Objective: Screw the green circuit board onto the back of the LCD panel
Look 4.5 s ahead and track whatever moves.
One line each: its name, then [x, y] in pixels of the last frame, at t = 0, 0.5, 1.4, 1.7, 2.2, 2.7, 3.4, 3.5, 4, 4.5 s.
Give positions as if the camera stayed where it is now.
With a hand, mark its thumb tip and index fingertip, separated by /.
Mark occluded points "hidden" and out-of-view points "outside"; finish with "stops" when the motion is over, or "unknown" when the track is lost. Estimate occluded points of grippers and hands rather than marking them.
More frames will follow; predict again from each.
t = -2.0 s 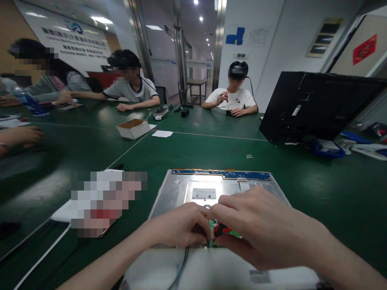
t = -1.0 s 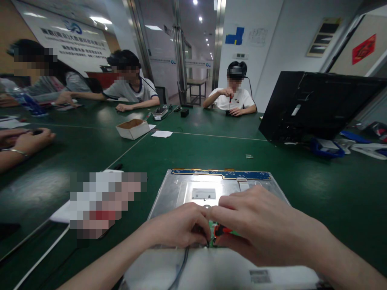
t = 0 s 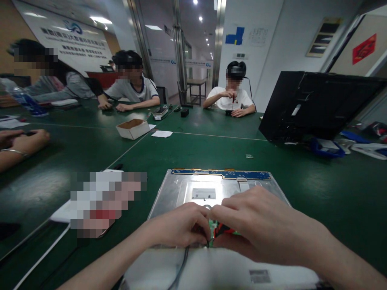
orange and black screwdriver: [222, 228] [224, 226] [222, 230] [222, 227] [221, 232] stops
right hand: [219, 238]/[219, 230] [219, 238]/[218, 227] [226, 236]/[219, 231] [222, 241]/[220, 230] [221, 245]/[220, 234] [222, 242]/[218, 236] [220, 244]/[217, 237] [221, 248]/[218, 237] [223, 246]/[219, 236] [220, 247]/[218, 234]

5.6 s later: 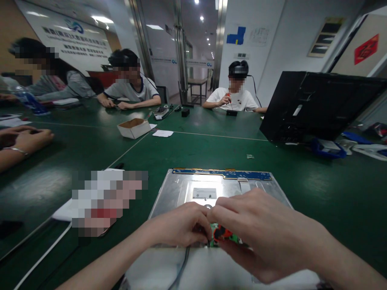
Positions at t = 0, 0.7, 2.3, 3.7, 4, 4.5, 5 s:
right hand: [222, 246]/[217, 233] [217, 242]/[218, 235] [225, 244]/[216, 232] [213, 252]/[216, 234] [223, 243]/[216, 235] [220, 242]/[219, 235] [221, 241]/[217, 233]

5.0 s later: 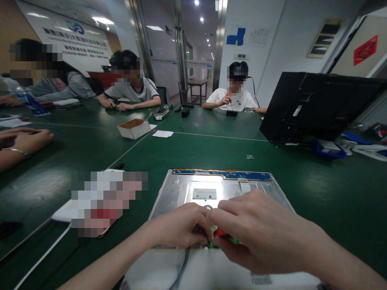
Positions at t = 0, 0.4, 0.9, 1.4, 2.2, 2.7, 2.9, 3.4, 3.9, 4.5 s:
right hand: [221, 242]/[217, 234] [213, 253]/[218, 236] [215, 250]/[222, 238] [217, 248]/[222, 239] [222, 251]/[218, 238] [218, 251]/[219, 239] [224, 244]/[219, 235] [225, 247]/[219, 236] [221, 254]/[217, 239] [220, 238]/[218, 233]

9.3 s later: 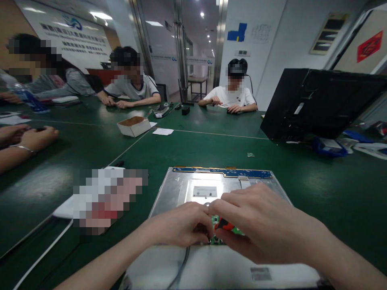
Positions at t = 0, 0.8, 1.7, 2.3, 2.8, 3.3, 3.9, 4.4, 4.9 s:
orange and black screwdriver: [225, 225] [224, 227] [224, 228] [223, 227] [228, 225] [251, 185] [254, 190] [247, 187] [249, 186]
right hand: [222, 233]/[220, 226] [223, 234]/[218, 227] [219, 238]/[219, 228] [219, 233]/[219, 227] [222, 230]/[223, 226] [251, 192]/[254, 184] [254, 190]/[252, 192] [244, 184]/[244, 187] [246, 184]/[245, 187]

